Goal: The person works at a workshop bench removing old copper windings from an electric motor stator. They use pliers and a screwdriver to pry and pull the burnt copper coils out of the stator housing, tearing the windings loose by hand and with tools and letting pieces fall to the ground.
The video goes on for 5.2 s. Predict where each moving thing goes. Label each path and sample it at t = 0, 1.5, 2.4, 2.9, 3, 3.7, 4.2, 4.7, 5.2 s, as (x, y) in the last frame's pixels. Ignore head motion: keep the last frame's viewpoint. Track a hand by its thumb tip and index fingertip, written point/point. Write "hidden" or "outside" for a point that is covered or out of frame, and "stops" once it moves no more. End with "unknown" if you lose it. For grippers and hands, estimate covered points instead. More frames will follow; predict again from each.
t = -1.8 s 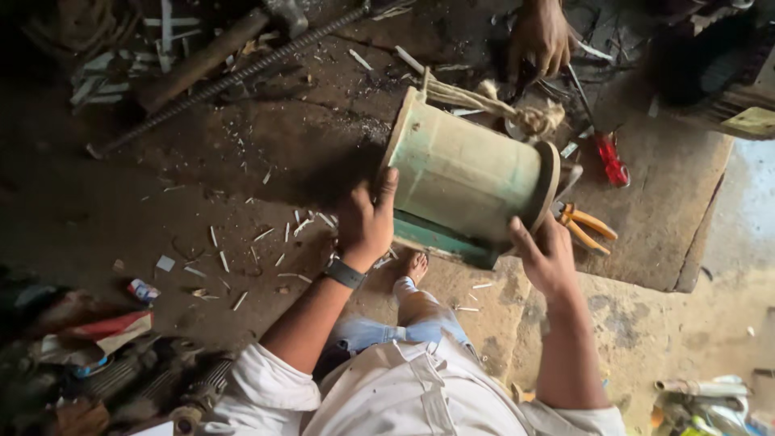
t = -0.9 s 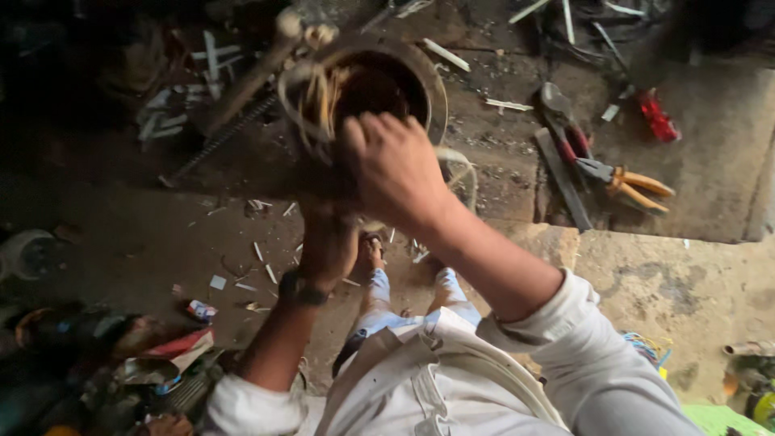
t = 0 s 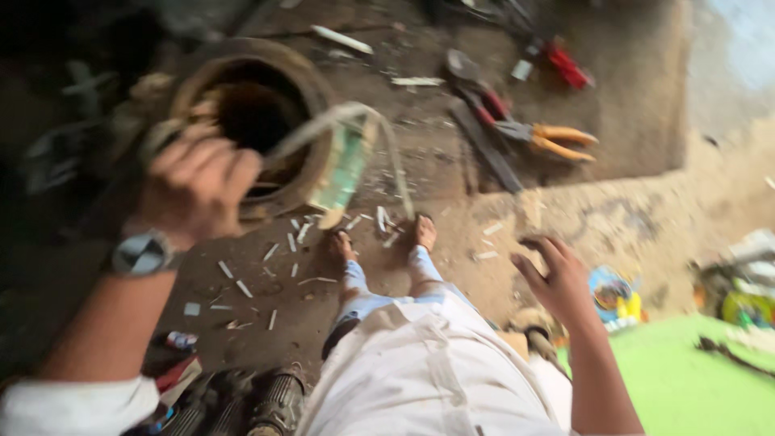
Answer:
green motor stator housing: (252, 131) (306, 125) (290, 139) stops
grey power cable: (351, 111) (427, 102) (367, 98) (367, 98) (367, 98) (367, 98) (367, 98) (367, 78) (375, 86)
black-handled wire cutters: hidden hidden hidden hidden hidden (75, 147) (411, 240) (477, 208) (397, 195)
left hand: (265, 184)/(249, 161) outside/(240, 20) (191, 174)/(186, 169) (203, 131)/(174, 104) (200, 126)/(158, 100) (97, 179)/(97, 189) (415, 270)/(387, 260) (297, 197)/(269, 177) (289, 185)/(270, 169)
right hand: (514, 259)/(522, 244) (545, 210)/(549, 200) (490, 281)/(501, 271) (501, 267)/(511, 254) (510, 264)/(518, 251) (514, 204)/(525, 180) (423, 249)/(430, 227) (482, 226)/(473, 215) (404, 231)/(428, 221)

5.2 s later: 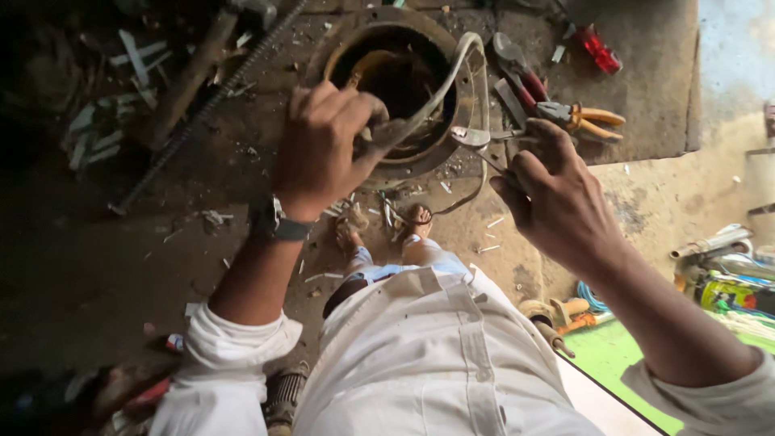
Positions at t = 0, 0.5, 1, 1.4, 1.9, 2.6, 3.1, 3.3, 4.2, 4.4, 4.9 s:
grey power cable: (470, 46) (474, 46) (475, 54) (472, 53) (468, 60) (464, 45) (491, 22) (473, 33) (456, 67) (459, 134) (453, 181)
black-handled wire cutters: (487, 150) (488, 128) (471, 125) (475, 125) (459, 129) (444, 155) (525, 187) (552, 200) (518, 122) (519, 115) (476, 44)
left hand: (390, 138)/(377, 121) (399, 136)/(383, 119) (402, 112)/(380, 110) (408, 122)/(379, 121) (402, 128)/(382, 128) (389, 128)/(368, 130) outside (411, 52)/(383, 65) (359, 122)/(349, 113) (408, 149)/(403, 135) (437, 201)/(416, 157)
right hand: (494, 184)/(516, 174) (501, 167)/(505, 152) (488, 159)/(493, 122) (487, 171)/(481, 154) (477, 168)/(470, 132) (454, 168)/(465, 147) (522, 209)/(546, 216) (550, 222)/(556, 233) (532, 153)/(536, 146) (538, 139)/(548, 129) (508, 56)/(508, 38)

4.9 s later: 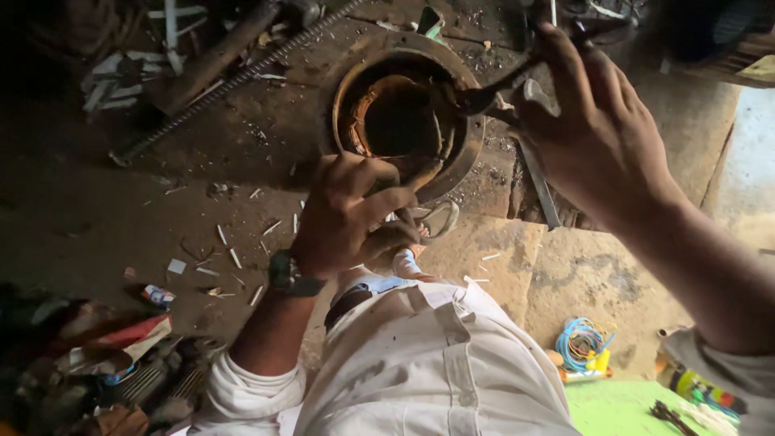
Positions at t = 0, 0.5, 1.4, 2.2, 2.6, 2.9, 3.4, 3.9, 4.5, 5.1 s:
grey power cable: (442, 224) (422, 231) (383, 224) (386, 220) (380, 232) (387, 239) (343, 248) (366, 229) (319, 238) (494, 226)
black-handled wire cutters: (494, 99) (458, 95) (489, 107) (473, 114) (492, 165) (453, 175) (457, 180) (444, 156) (414, 185) (523, 226)
left hand: (419, 242)/(409, 195) (405, 232)/(396, 197) (344, 206)/(354, 191) (358, 194)/(354, 193) (363, 203)/(354, 189) (375, 198)/(359, 189) (306, 220)/(317, 176) (344, 210)/(333, 169) (280, 225)/(293, 181) (494, 240)/(492, 197)
right hand: (522, 119)/(526, 102) (496, 99)/(488, 77) (519, 142)/(521, 121) (476, 138)/(508, 109) (512, 181)/(532, 178) (474, 216)/(476, 202) (460, 214)/(479, 214) (435, 206)/(431, 182) (408, 195)/(436, 179) (470, 255)/(484, 213)

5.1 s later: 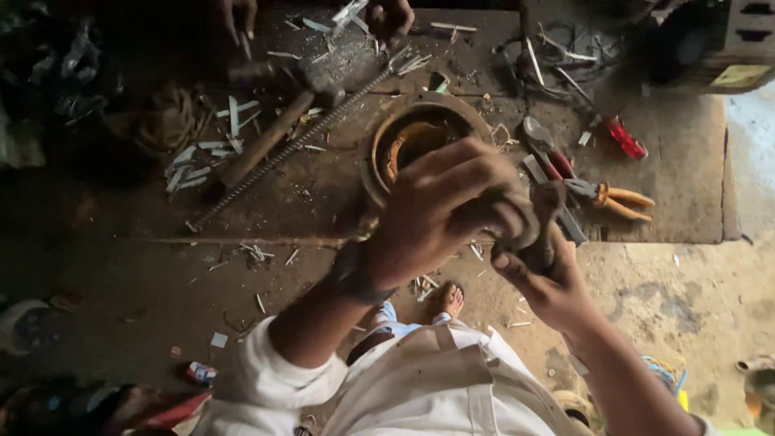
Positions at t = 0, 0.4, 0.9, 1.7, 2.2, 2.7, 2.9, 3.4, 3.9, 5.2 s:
grey power cable: (518, 218) (708, 156) (623, 192) (624, 221) (447, 207) (148, 378) (99, 354) (40, 185) (86, 97) hidden
black-handled wire cutters: (545, 224) (769, 217) (758, 165) (640, 229) (602, 250) (628, 291) (613, 319) hidden hidden (593, 298)
left hand: (518, 212)/(510, 181) (586, 283)/(584, 234) (539, 262)/(531, 238) (498, 268)/(490, 259) (385, 356)/(345, 350) (220, 350)/(179, 347) (175, 324)/(136, 322) (155, 178)/(126, 176) (177, 144)/(154, 140) unknown
right hand: (503, 256)/(509, 219) (717, 228)/(733, 215) outside outside (622, 273)/(626, 255) (619, 305)/(628, 291) (596, 329)/(605, 317) (542, 354)/(551, 345) (511, 365)/(523, 358) (582, 308)/(599, 298)

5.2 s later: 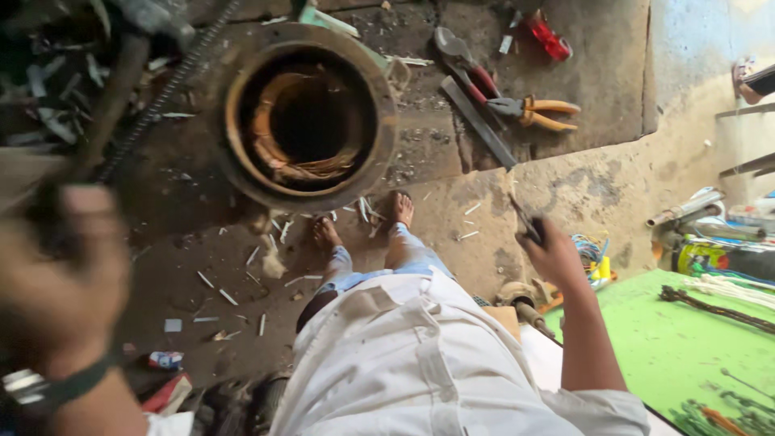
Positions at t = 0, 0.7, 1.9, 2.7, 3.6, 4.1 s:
green motor stator housing: (308, 119) (332, 103) (320, 101) (314, 104) stops
black-handled wire cutters: (524, 218) (532, 68) stops
red-handled screwdriver: (541, 30) (541, 30) (556, 42) (517, 152) (455, 171) (512, 155)
right hand: (514, 233)/(530, 219) (538, 68)/(550, 42) (564, 53)/(566, 35) (577, 178)/(542, 146) (474, 192)/(458, 159) (528, 179)/(514, 143)

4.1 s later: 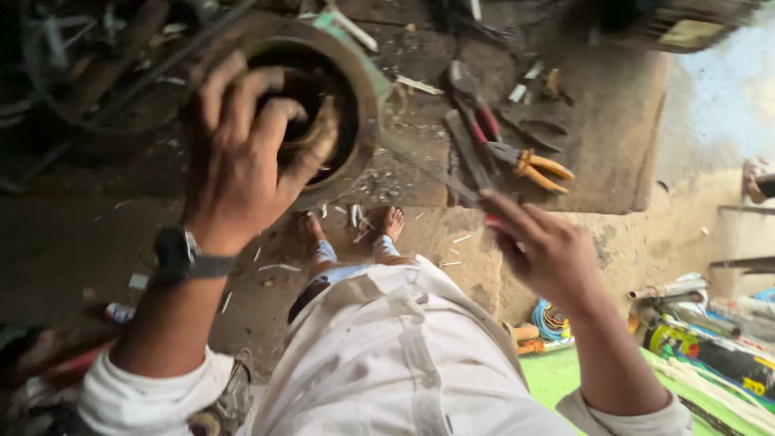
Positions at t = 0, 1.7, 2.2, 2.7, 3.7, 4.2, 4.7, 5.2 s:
green motor stator housing: (297, 115) (299, 105) (309, 98) (317, 93) (329, 94) (335, 105) stops
red-handled screwdriver: (482, 206) (582, 115) stops
red-handled metal snips: (472, 103) (476, 102) (482, 102) (513, 89) (282, 147) (273, 134) (250, 133) (274, 132)
left hand: (325, 139)/(292, 120) (376, 50)/outside unknown
right hand: (496, 232)/(490, 195) (471, 142)/(483, 108) (486, 133)/(502, 128) (545, 136)/(550, 134) (349, 151)/(336, 123) (354, 176)/(340, 132) (324, 176)/(335, 134) (340, 185)/(355, 153)

